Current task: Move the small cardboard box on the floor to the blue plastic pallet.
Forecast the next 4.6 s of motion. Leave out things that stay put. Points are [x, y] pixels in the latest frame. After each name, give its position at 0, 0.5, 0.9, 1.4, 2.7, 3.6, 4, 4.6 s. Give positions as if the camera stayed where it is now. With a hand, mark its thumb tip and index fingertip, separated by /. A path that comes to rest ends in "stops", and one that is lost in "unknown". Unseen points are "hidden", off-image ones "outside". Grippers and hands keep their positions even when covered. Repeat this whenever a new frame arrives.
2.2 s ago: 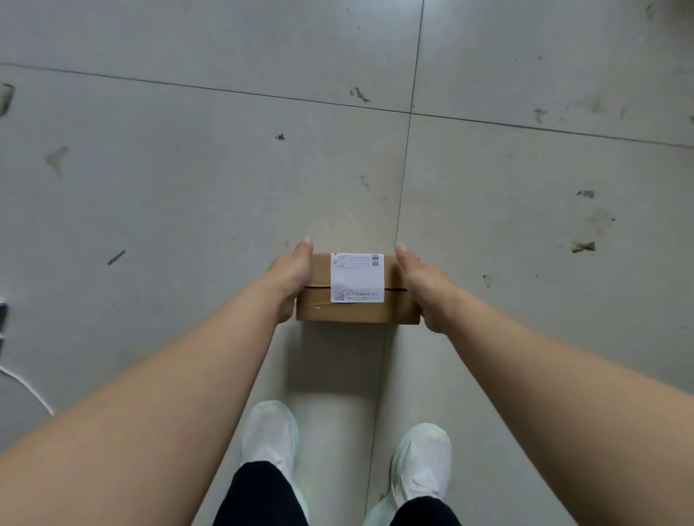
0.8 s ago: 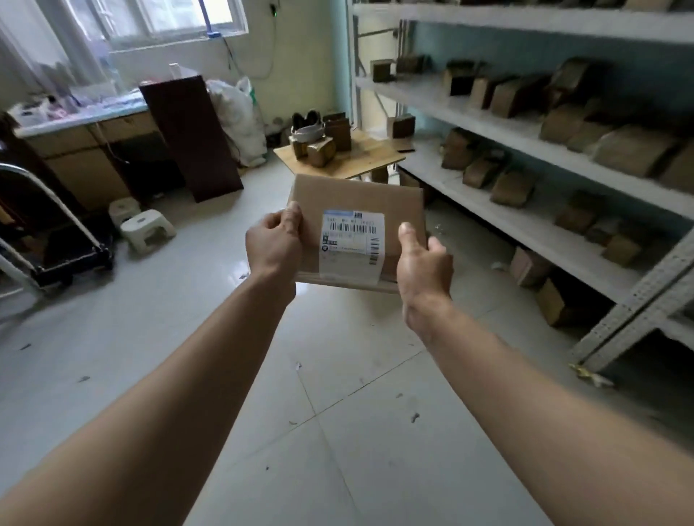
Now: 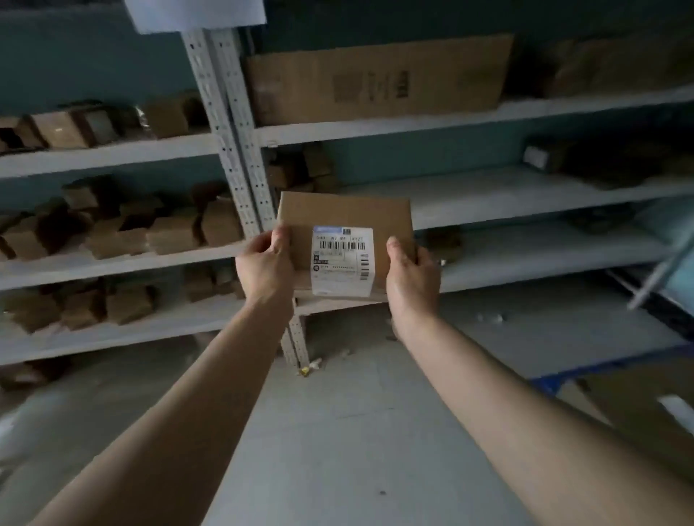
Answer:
small cardboard box with blue-and-white label: [344, 244] [638, 333] outside outside outside outside outside outside
left hand: [280, 220]/[291, 229] [584, 268]/[585, 278] outside outside outside outside outside outside
right hand: [394, 236]/[393, 242] outside outside unknown

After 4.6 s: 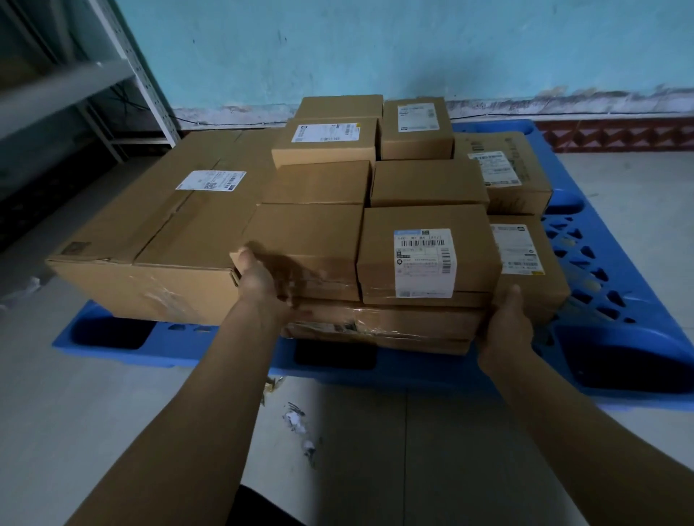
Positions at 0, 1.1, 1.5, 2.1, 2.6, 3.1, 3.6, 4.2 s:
left hand: [252, 240]/[285, 267] [177, 271]/[207, 296] [190, 257]/[218, 270] [90, 228]/[64, 244] [83, 241]/[57, 256] [84, 239]/[43, 258] [273, 168]/[252, 153] [463, 302]/[469, 261]
right hand: [513, 283]/[495, 296] [351, 293]/[348, 295] [274, 292]/[269, 292] [147, 252]/[170, 223] [159, 262]/[191, 236] [162, 237]/[190, 240] [320, 155]/[327, 155] [504, 263]/[480, 283]

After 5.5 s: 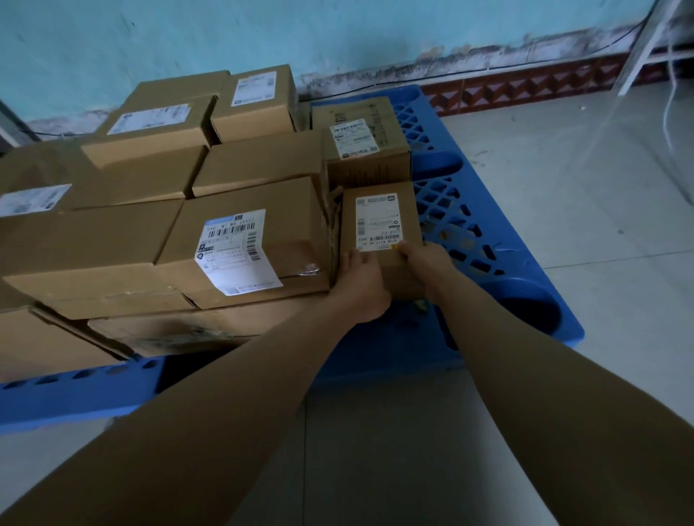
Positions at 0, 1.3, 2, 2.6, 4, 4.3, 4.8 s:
narrow cardboard box with yellow-cornered white label: [380, 233] [384, 239] [383, 246] [381, 262] [382, 275] stops
left hand: [382, 292]/[368, 250] [368, 277]/[369, 240] [366, 282]/[371, 257] [367, 300]/[370, 274] [318, 122]/[316, 97] [317, 151]/[302, 138] [285, 158]/[267, 146]
right hand: [400, 244]/[407, 248] [412, 237]/[407, 250] [403, 248]/[407, 264] [418, 266]/[415, 278] [394, 109]/[387, 136] [338, 109]/[333, 140] [308, 124]/[300, 159]

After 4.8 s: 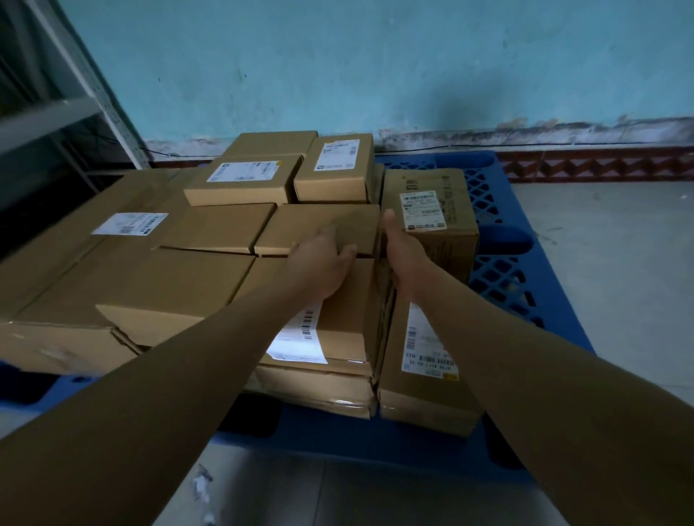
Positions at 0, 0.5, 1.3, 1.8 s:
left hand: [356, 242]/[340, 224] [345, 289]/[320, 238] [155, 263]/[123, 277] [179, 244]/[155, 235]
right hand: [382, 210]/[367, 234] [361, 232]/[351, 254] [363, 243]/[365, 267] [388, 225]/[377, 242]

